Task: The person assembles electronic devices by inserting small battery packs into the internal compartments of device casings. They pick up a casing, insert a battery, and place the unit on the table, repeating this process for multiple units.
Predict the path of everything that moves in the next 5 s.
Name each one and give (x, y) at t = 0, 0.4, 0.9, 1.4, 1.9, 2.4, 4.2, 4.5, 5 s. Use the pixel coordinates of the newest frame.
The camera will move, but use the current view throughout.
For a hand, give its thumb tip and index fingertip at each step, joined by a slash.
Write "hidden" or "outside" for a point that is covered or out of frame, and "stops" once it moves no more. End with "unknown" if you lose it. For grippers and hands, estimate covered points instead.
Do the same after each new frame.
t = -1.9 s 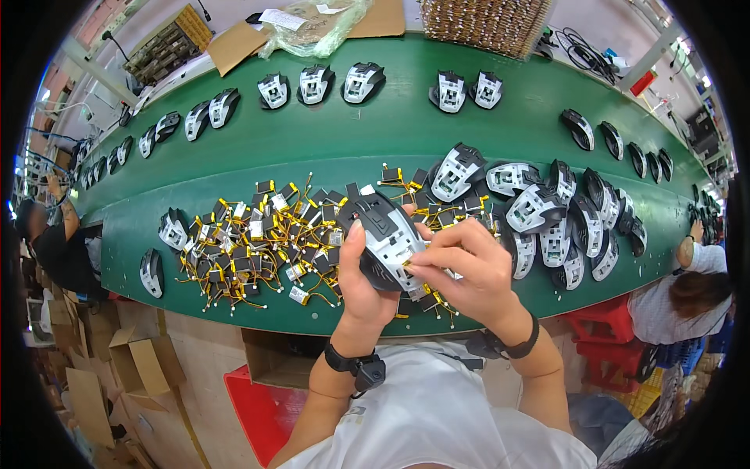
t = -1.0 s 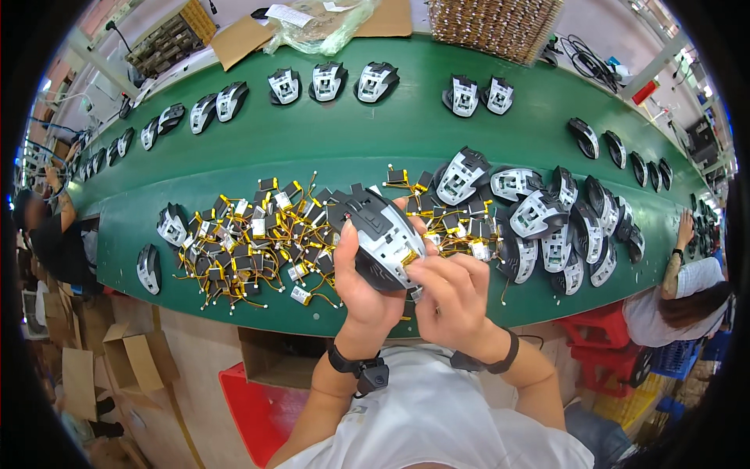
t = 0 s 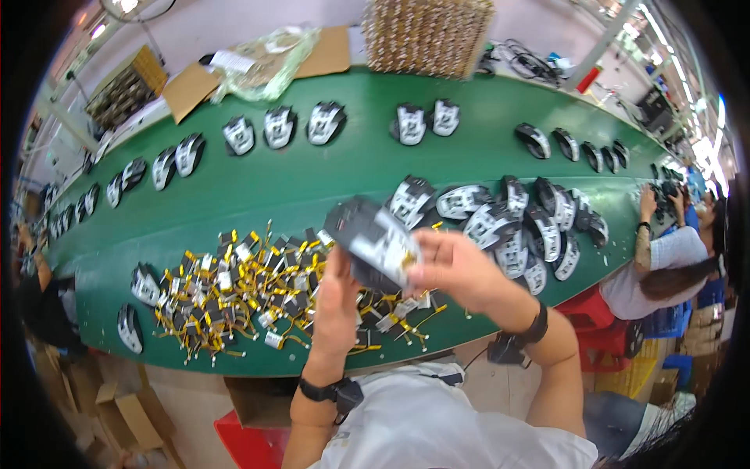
black and silver mouse casing: (374, 243) (494, 147) (488, 153) (470, 171) stops
black and silver mouse casing: (444, 116) (444, 116) (444, 116) (281, 272) (272, 297) (287, 291) (336, 298) stops
small battery pack with yellow tape: (407, 259) (502, 158) hidden hidden hidden hidden hidden hidden hidden
small battery pack with yellow tape: hidden hidden hidden hidden (350, 222) (373, 241) hidden hidden hidden
left hand: (319, 275)/(352, 233) (348, 283)/(348, 244) (299, 302)/(293, 260) (291, 273)/(296, 238) (256, 299)/(281, 255) (270, 294)/(296, 247) (301, 281)/(356, 262) (306, 283)/(355, 259) (314, 294)/(353, 256)
right hand: (409, 272)/(395, 252) (500, 162)/(501, 160) (439, 116)/(452, 105) (316, 294)/(284, 250) (347, 227)/(345, 222) (361, 217)/(362, 221) (393, 328)/(383, 309) (403, 330)/(387, 315) (405, 328)/(390, 315)

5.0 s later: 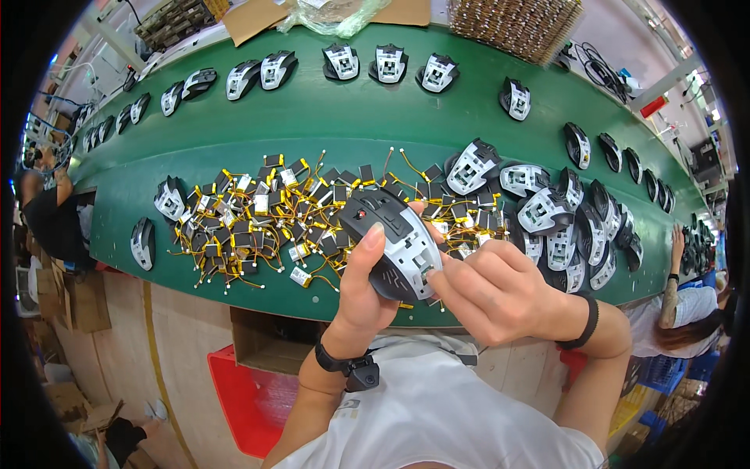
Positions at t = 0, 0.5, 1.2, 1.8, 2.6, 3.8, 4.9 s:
black and silver mouse casing: (393, 244) (393, 246) (387, 248) (388, 260) (384, 245) (396, 231) (408, 231)
small battery pack with yellow tape: hidden hidden hidden hidden (472, 273) (426, 262) (440, 260)
left hand: (371, 230)/(418, 201) (371, 239)/(418, 203) (379, 268)/(415, 199) (395, 303)/(414, 204) (374, 267)/(407, 196) (361, 211)/(427, 198) (404, 231)/(437, 203)
right hand: (457, 293)/(449, 273) (461, 298)/(447, 276) (454, 288)/(453, 269) (431, 295)/(427, 297) (468, 283)/(458, 252) (454, 289)/(437, 260) (448, 275)/(453, 257)

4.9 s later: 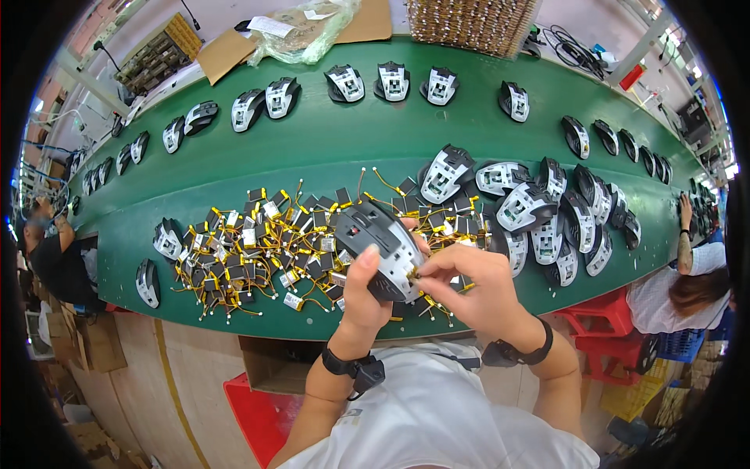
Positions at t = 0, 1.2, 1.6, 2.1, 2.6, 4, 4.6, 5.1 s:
black and silver mouse casing: (380, 250) (379, 249) (388, 250) (509, 116) (564, 134) stops
black and silver mouse casing: (513, 101) (513, 101) (513, 101) (513, 101) (513, 101) (324, 251) (342, 247) (346, 255)
small battery pack with yellow tape: (412, 274) (407, 272) (415, 277) (527, 134) (556, 144) hidden hidden hidden
left hand: (370, 253)/(407, 219) (333, 238)/(407, 216) (341, 240)/(420, 217) (357, 250)/(370, 204) (365, 251)/(370, 208) (268, 264)/(306, 224) (278, 255)/(330, 212) (287, 265)/(340, 220)
right hand: (423, 288)/(425, 270) (436, 301)/(433, 272) (429, 295)/(428, 236) (534, 138)/(526, 121) (557, 113)/(564, 111) (356, 175)/(354, 173) (380, 260)/(367, 251) (394, 269)/(390, 258)

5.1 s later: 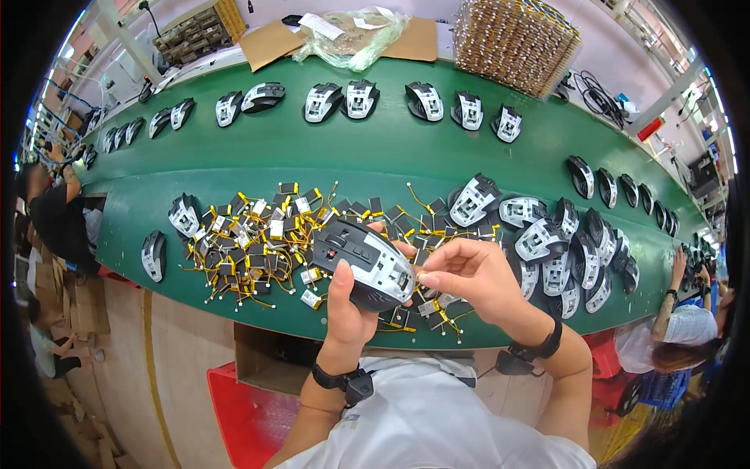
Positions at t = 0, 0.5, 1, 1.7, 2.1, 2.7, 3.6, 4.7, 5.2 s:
black and silver mouse casing: (364, 263) (364, 269) (361, 277) (349, 304) (352, 292) (355, 283) (366, 269) (370, 254) (378, 267)
small battery pack with yellow tape: hidden (462, 293) (462, 295) hidden hidden hidden (434, 283) hidden (456, 265)
left hand: (330, 259)/(380, 226) (330, 266)/(381, 230) (330, 278)/(383, 231) (381, 343)/(363, 236) (368, 315)/(375, 233) (358, 308)/(380, 232) (351, 275)/(392, 227) (344, 251)/(402, 217) (367, 270)/(404, 223)
right hand: (427, 278)/(423, 268) (426, 290)/(421, 278) (425, 292)/(430, 283) (415, 299)/(421, 300) (414, 293)/(418, 286) (417, 298)/(409, 307) (448, 294)/(446, 274) (426, 304)/(418, 287) (441, 285)/(460, 263)

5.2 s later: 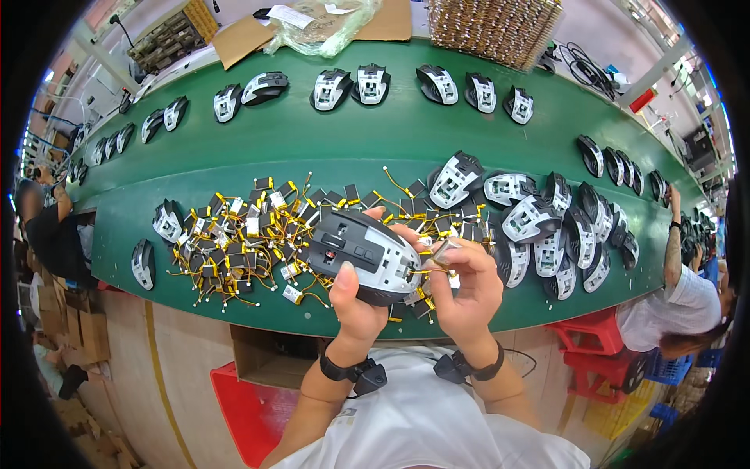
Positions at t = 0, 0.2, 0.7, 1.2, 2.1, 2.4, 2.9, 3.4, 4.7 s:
black and silver mouse casing: (366, 256) (361, 253) (357, 252) (350, 257) (369, 250) (377, 248) (377, 249) (382, 248) (374, 247)
small battery pack with yellow tape: (441, 250) (428, 255) (424, 269) (401, 280) (404, 278) (408, 273) (401, 275) (404, 268) (397, 261)
left hand: (338, 262)/(380, 209) (333, 253)/(377, 209) (318, 257)/(368, 208) (322, 279)/(367, 208) (327, 238)/(396, 215) (337, 240)/(402, 214) (336, 232)/(408, 222) (338, 226)/(403, 215) (333, 228)/(401, 220)
right hand: (426, 272)/(445, 247) (417, 291)/(430, 248) (422, 277)/(423, 254) (413, 284)/(412, 279) (421, 281)/(425, 279) (422, 280)/(427, 276) (420, 299)/(415, 279) (416, 281)/(426, 277) (423, 299)/(411, 278)

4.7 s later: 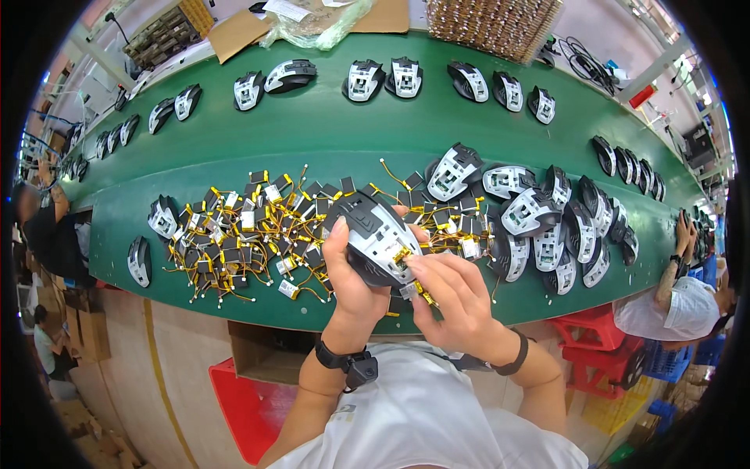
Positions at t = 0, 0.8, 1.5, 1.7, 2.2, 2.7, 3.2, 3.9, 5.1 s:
black and silver mouse casing: (374, 239) (372, 242) (365, 239) (367, 242) (375, 241) (449, 242) (470, 210) (463, 96) (494, 100)
small battery pack with yellow tape: (398, 253) (401, 267) (385, 265) (386, 264) (400, 265) (462, 271) (487, 205) (514, 101) hidden
left hand: (333, 220)/(402, 211) (331, 234)/(403, 213) (313, 229)/(392, 210) (314, 228)/(392, 208) (331, 221)/(407, 212) (437, 205)/(457, 207) (449, 158)/(467, 164) (437, 61)/(484, 80) (480, 67)/(515, 93)
right hand: (425, 293)/(412, 270) (407, 283)/(413, 274) (420, 292)/(404, 274) (421, 292)/(402, 273) (443, 286)/(429, 259) (464, 288)/(430, 180) (486, 248)/(459, 136) (513, 152)/(527, 118) (542, 166)/(558, 138)

